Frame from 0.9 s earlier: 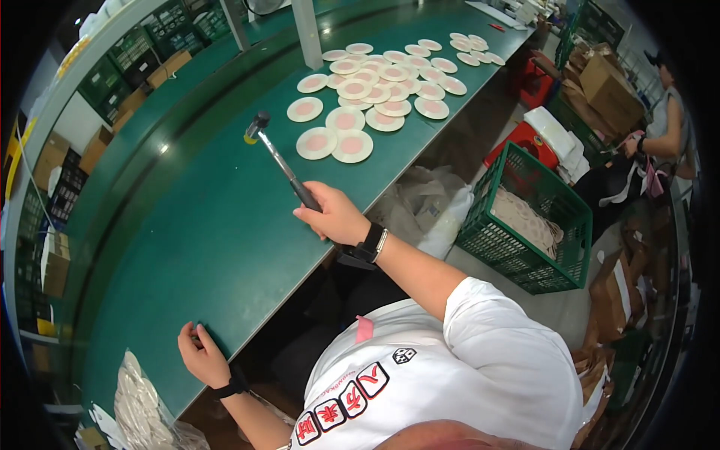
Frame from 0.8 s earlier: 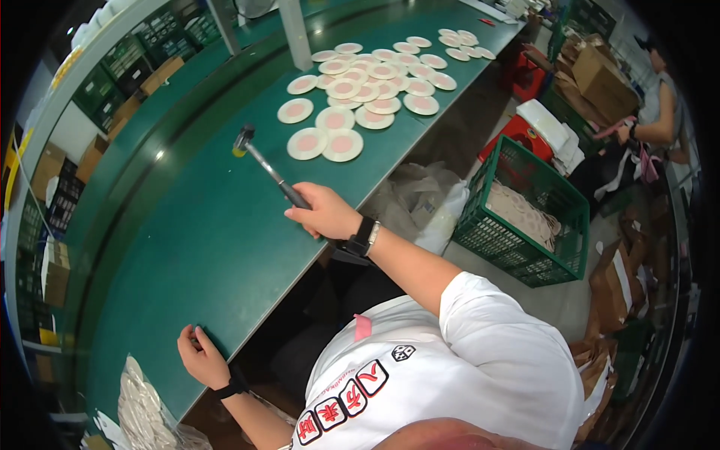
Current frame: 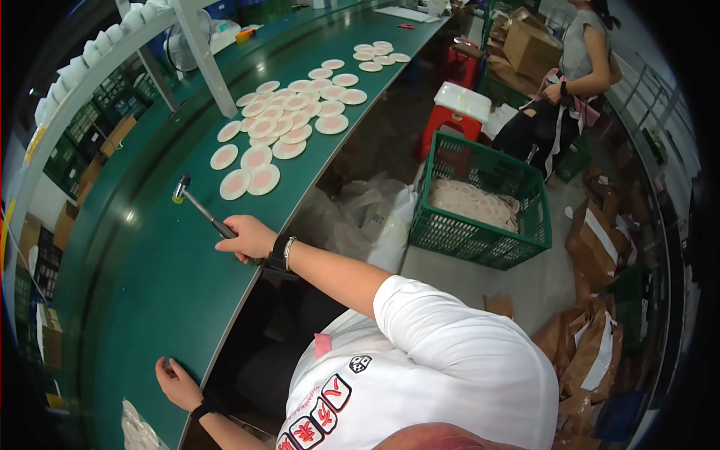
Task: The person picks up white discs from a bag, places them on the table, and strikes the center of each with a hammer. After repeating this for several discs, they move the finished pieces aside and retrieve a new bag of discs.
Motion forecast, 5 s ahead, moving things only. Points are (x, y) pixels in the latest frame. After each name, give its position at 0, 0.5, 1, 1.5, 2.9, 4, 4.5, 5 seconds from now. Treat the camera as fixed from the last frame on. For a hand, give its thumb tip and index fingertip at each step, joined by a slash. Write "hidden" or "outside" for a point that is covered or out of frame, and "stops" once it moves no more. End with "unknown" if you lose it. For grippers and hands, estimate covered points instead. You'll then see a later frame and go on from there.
small hammer with black grip: (207, 214) (204, 216) (189, 209) (181, 201) (164, 281) (162, 275) stops
clear plastic bag of white discs: (140, 432) (140, 432) (140, 432) (140, 432) (140, 432) outside (125, 443) (107, 413)
left hand: (169, 359)/(163, 358) (164, 356)/(158, 356) (151, 345)/(149, 346) (141, 334)/(142, 335) (149, 415)/(144, 413) outside (105, 448)/(102, 446) (93, 395)/(90, 387)
right hand: (218, 248)/(232, 241) (215, 245)/(223, 240) (201, 238)/(211, 231) (191, 226)/(198, 222) (180, 302)/(183, 296) (177, 298)/(181, 289) (168, 294)/(173, 286) (168, 296)/(173, 289)

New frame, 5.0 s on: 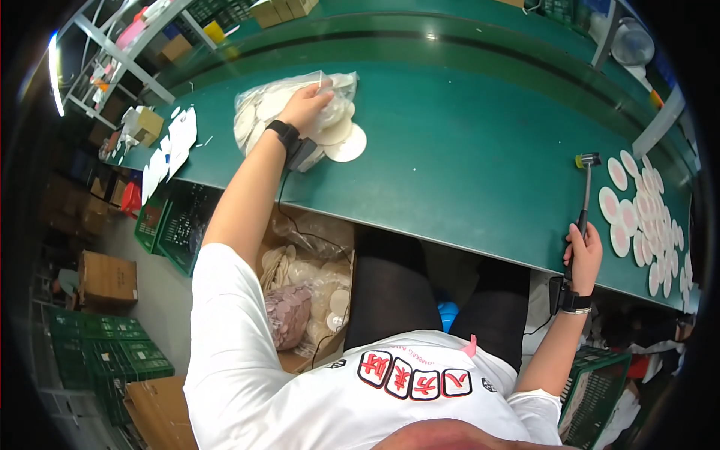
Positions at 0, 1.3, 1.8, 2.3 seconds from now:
clear plastic bag of white discs: (287, 112) (270, 126) stops
white disc: hidden (323, 122) (316, 123) (421, 196)
left hand: (326, 95)/(328, 85) (277, 171)/(266, 152) (318, 139)/(313, 132) (405, 210)/(408, 195)

